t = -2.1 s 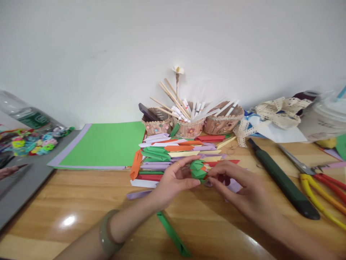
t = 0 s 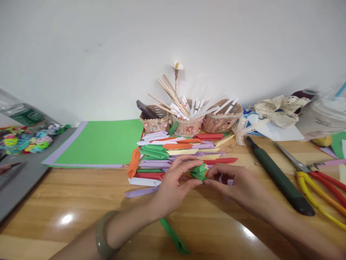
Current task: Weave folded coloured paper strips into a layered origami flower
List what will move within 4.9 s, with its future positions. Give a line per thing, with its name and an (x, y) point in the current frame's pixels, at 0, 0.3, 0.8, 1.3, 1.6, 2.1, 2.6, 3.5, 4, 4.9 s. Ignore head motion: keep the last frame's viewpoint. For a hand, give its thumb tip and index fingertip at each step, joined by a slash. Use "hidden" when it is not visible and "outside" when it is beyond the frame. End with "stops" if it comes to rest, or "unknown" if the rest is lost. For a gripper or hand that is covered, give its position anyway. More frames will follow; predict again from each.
left hand: (201, 181)/(204, 163) (200, 180)/(203, 161) (202, 181)/(201, 162) (199, 177)/(196, 159) (200, 178)/(197, 159) (203, 183)/(199, 162) (206, 187)/(202, 165) (206, 189)/(201, 165) (206, 190)/(203, 165) (205, 190)/(205, 167)
right hand: (203, 180)/(209, 186) (205, 179)/(206, 186) (207, 178)/(204, 184) (205, 174)/(199, 176) (202, 174)/(199, 178) (203, 175)/(208, 187) (203, 181)/(209, 189) (202, 182)/(207, 190) (205, 183)/(210, 195) (201, 185)/(213, 193)

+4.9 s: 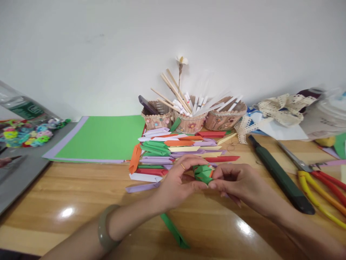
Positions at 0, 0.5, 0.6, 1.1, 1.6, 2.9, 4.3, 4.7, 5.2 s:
layered origami flower with green outer petals: (204, 174) (202, 171) (201, 173) (203, 187) (201, 184) (202, 167) (201, 169) (200, 169) (199, 167)
left hand: (208, 186)/(208, 164) (199, 167)/(204, 156) (196, 164)/(204, 157) (201, 169)/(210, 183) (197, 164)/(209, 181) (205, 179)/(204, 154) (205, 179)/(201, 161) stops
right hand: (204, 181)/(215, 190) (216, 169)/(214, 174) (216, 174)/(210, 169) (208, 180)/(210, 188) (215, 168)/(214, 176) (214, 170)/(211, 176) (213, 174)/(208, 180) (212, 174)/(207, 177) (206, 172)/(206, 177)

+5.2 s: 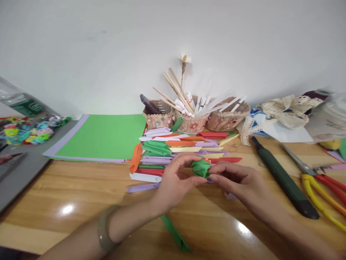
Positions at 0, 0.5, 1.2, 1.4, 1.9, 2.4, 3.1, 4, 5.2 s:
left hand: (208, 179)/(201, 161) (209, 182)/(202, 161) (209, 184)/(202, 164) (209, 182)/(201, 162) (211, 185)/(203, 163) (213, 187)/(204, 166) (210, 184)/(204, 167) (207, 180)/(203, 164) (207, 179)/(202, 162)
right hand: (208, 174)/(208, 179) (211, 177)/(207, 178) (209, 177)/(213, 187) (211, 174)/(211, 185) (209, 179)/(212, 187) (209, 181)/(213, 189) (205, 183)/(214, 190) (206, 181)/(208, 187) (206, 180)/(208, 180)

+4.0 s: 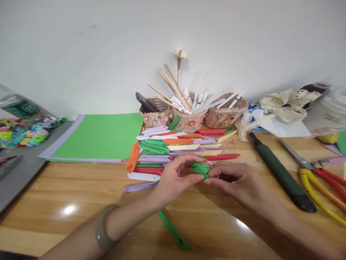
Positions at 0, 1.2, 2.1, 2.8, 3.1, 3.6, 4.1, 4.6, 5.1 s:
layered origami flower with green outer petals: (202, 169) (199, 168) (195, 160) (197, 170) (197, 175) (206, 178) (201, 165) (200, 167) (199, 168)
left hand: (205, 177)/(201, 162) (204, 176)/(199, 159) (199, 167)/(191, 154) (188, 153)/(202, 162) (191, 154)/(202, 169) (197, 166)/(208, 160) (203, 178)/(199, 150) (203, 176)/(204, 153) (202, 177)/(205, 155)
right hand: (204, 178)/(206, 184) (204, 178)/(206, 178) (215, 182)/(207, 176) (215, 171)/(207, 152) (212, 171)/(203, 161) (216, 173)/(209, 170) (213, 169)/(209, 174) (207, 171)/(205, 172) (211, 173)/(207, 176)

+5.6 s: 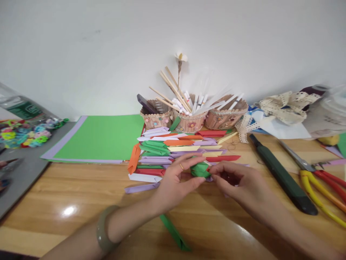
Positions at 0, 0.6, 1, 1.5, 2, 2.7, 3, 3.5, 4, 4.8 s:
layered origami flower with green outer petals: (201, 170) (199, 168) (198, 168) (198, 169) (201, 173) (202, 174) (203, 177) (201, 171) (202, 175) (198, 168)
left hand: (203, 179)/(207, 158) (204, 179)/(204, 159) (204, 179)/(204, 159) (204, 178)/(204, 160) (207, 184)/(206, 163) (208, 184)/(207, 164) (210, 188)/(211, 168) (207, 183)/(205, 162) (210, 187)/(209, 167) (204, 177)/(200, 157)
right hand: (213, 175)/(208, 179) (209, 171)/(206, 176) (208, 172)/(205, 175) (206, 171)/(208, 179) (210, 180)/(209, 185) (209, 181)/(210, 187) (205, 188)/(215, 190) (209, 178)/(208, 185) (203, 185)/(213, 189) (211, 175)/(208, 175)

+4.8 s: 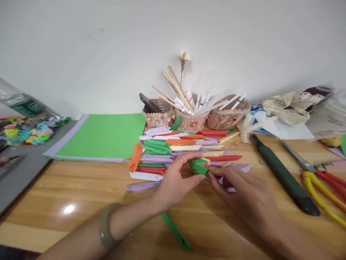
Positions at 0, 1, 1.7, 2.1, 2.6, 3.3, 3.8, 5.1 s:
layered origami flower with green outer petals: (200, 167) (200, 166) (199, 181) (206, 181) (203, 167) (200, 163) stops
left hand: (206, 176)/(202, 156) (194, 159)/(201, 153) (192, 155)/(207, 172) (200, 164)/(212, 168) (210, 179)/(204, 155) (206, 175)/(204, 151) (207, 176)/(207, 158) (206, 172)/(205, 157)
right hand: (213, 174)/(210, 174) (227, 172)/(214, 157) (208, 176)/(200, 172) (212, 170)/(204, 167) (217, 171)/(211, 176) (214, 171)/(206, 171) (208, 173)/(207, 180) (211, 170)/(207, 175)

